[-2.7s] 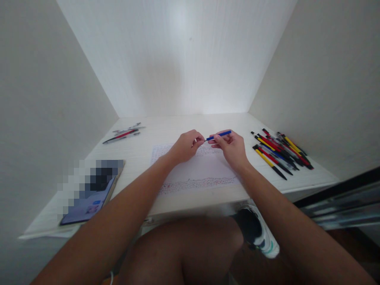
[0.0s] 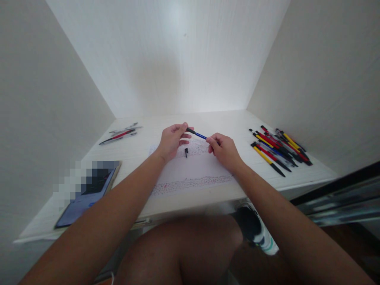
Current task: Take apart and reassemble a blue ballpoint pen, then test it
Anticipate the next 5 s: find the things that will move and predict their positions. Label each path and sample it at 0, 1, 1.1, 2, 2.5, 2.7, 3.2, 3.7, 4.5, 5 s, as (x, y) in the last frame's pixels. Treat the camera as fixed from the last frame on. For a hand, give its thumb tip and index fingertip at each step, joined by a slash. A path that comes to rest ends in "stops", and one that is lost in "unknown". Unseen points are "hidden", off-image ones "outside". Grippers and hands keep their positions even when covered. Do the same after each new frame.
blue pen barrel: (204, 137) (215, 141) (215, 138) (209, 134) (208, 132) (207, 133) (204, 137) (205, 135) (206, 138) (204, 143)
black pen grip with ink refill: (189, 130) (198, 138) (198, 137) (193, 133) (191, 133) (190, 134) (189, 136) stops
left hand: (189, 123)/(190, 129) (197, 136)/(194, 132) (196, 136)/(193, 132) (190, 132)/(186, 128) (189, 133)/(186, 128) (190, 134)/(187, 129) (192, 136)/(188, 132) (195, 137)/(190, 133) (194, 137)/(190, 132) (194, 134)/(192, 132)
right hand: (208, 138)/(209, 148) (228, 120)/(217, 135) (228, 121)/(219, 133) (215, 135)/(219, 132) (214, 133)/(219, 129) (213, 134)/(215, 130) (208, 138)/(208, 135) (211, 134)/(214, 134) (211, 132)/(208, 143) (206, 142)/(205, 146)

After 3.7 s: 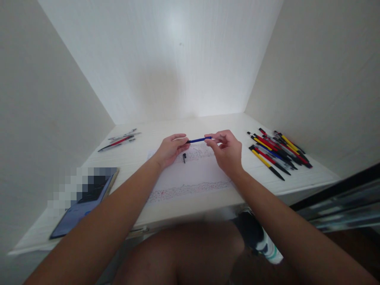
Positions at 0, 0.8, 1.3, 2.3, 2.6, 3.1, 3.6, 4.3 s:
blue pen barrel: (202, 139) (203, 142) (202, 147) (215, 147) (214, 148) (212, 149) (207, 143) hidden
black pen grip with ink refill: (187, 142) (188, 142) (186, 142) (179, 141) (181, 146) stops
left hand: (191, 142)/(187, 138) (190, 142)/(187, 137) (191, 138)/(189, 137) (174, 135)/(179, 137) (179, 139)/(180, 144) (181, 143)/(181, 147) (202, 144)/(201, 139) (170, 125)/(175, 129)
right hand: (207, 139)/(210, 139) (208, 137)/(205, 148) (204, 147)/(202, 151) (209, 146)/(204, 148) (213, 148)/(203, 149) (216, 152)/(204, 149) (208, 146)/(202, 143) (196, 150)/(193, 147)

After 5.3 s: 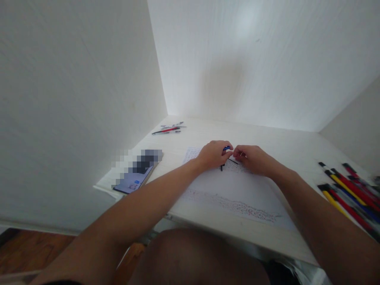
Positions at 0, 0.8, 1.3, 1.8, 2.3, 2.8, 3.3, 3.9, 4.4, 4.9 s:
blue pen barrel: (226, 149) (225, 152) (227, 153) (228, 152) (225, 146) (226, 144) (227, 148) (227, 149) (225, 145) (218, 138)
left hand: (231, 152)/(231, 150) (230, 154)/(227, 154) (232, 154)/(226, 156) (234, 152)/(230, 158) (237, 150)/(233, 149) (238, 146)/(233, 147) (233, 146)/(231, 152) (234, 148)/(231, 153) (232, 144)/(232, 148) (224, 135)/(225, 142)
right hand: (239, 156)/(234, 159) (241, 152)/(235, 154) (236, 150)/(233, 153) (233, 149)/(233, 150) (234, 145)/(236, 144) (234, 146)/(235, 147) (236, 143)/(241, 138) (232, 143)/(234, 142) (232, 144)/(227, 138) (226, 156)/(223, 157)

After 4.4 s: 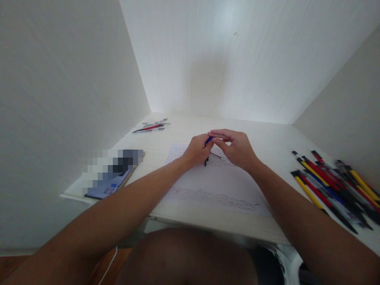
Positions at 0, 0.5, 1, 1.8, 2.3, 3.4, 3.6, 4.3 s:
blue pen barrel: (208, 140) (202, 133) (201, 133) (212, 144) (214, 147) (212, 145) (212, 145) (211, 142)
black pen grip with ink refill: (214, 154) (208, 151) (209, 150) (227, 121) (230, 119) (228, 120) (229, 120) (222, 125)
left hand: (215, 139)/(215, 143) (207, 130)/(209, 137) (207, 131)/(208, 137) (218, 144)/(215, 151) (221, 147)/(222, 152) (220, 145)/(221, 150) (220, 145)/(221, 150) (219, 140)/(218, 150)
right hand: (214, 138)/(209, 133) (211, 152)/(208, 152) (216, 150)/(209, 153) (222, 130)/(220, 129) (224, 126)/(222, 125) (221, 128)/(221, 128) (221, 130)/(221, 128) (216, 134)/(215, 134)

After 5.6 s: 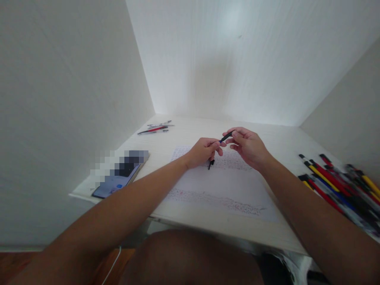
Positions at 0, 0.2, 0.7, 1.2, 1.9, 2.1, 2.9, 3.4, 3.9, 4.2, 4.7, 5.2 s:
blue pen barrel: (214, 145) (212, 144) (210, 143) (211, 145) (210, 136) (204, 134) (203, 132) (205, 128) (206, 130) (205, 130) (208, 129) (208, 129)
black pen grip with ink refill: (227, 136) (225, 136) (224, 139) (225, 142) (224, 138) (221, 137) (218, 141) (218, 138) (219, 141) (217, 144) (219, 146) (219, 147)
left hand: (221, 143)/(226, 148) (219, 143)/(224, 148) (219, 143)/(221, 142) (217, 143)/(216, 141) (209, 133)/(205, 133) (207, 130)/(204, 132) (204, 125)/(201, 130) (208, 125)/(208, 124) (211, 129)/(210, 125) (212, 130)/(208, 132) (214, 130)/(211, 130) (217, 132)/(214, 130)
right hand: (230, 132)/(228, 134) (229, 131)/(231, 135) (229, 134)/(233, 143) (228, 134)/(236, 148) (228, 134)/(230, 147) (226, 136)/(230, 147) (221, 138)/(223, 153) (221, 138)/(224, 154) (218, 139)/(220, 154) (216, 143)/(216, 154) stops

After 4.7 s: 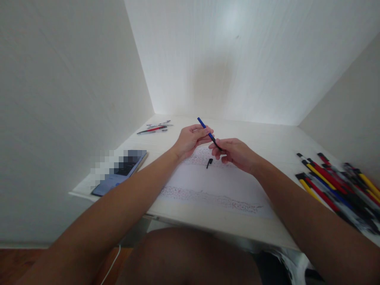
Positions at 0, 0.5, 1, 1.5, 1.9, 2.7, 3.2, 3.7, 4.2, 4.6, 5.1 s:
blue pen barrel: (205, 128) (206, 129) (207, 133) (208, 132) (210, 133) (252, 148) (257, 164) stops
black pen grip with ink refill: (217, 145) (217, 147) (216, 148) (217, 153) (220, 153) (225, 157) (231, 166) stops
left hand: (211, 130)/(209, 129) (214, 131)/(211, 130) (216, 134)/(211, 136) (214, 133)/(214, 132) (216, 135)/(213, 137) (212, 135)/(213, 144) (216, 140)/(215, 148) stops
right hand: (214, 142)/(214, 152) (214, 145)/(214, 152) (213, 147)/(214, 157) (214, 145)/(211, 151) (210, 147)/(213, 153) (221, 155)/(223, 159) (229, 164)/(232, 171) stops

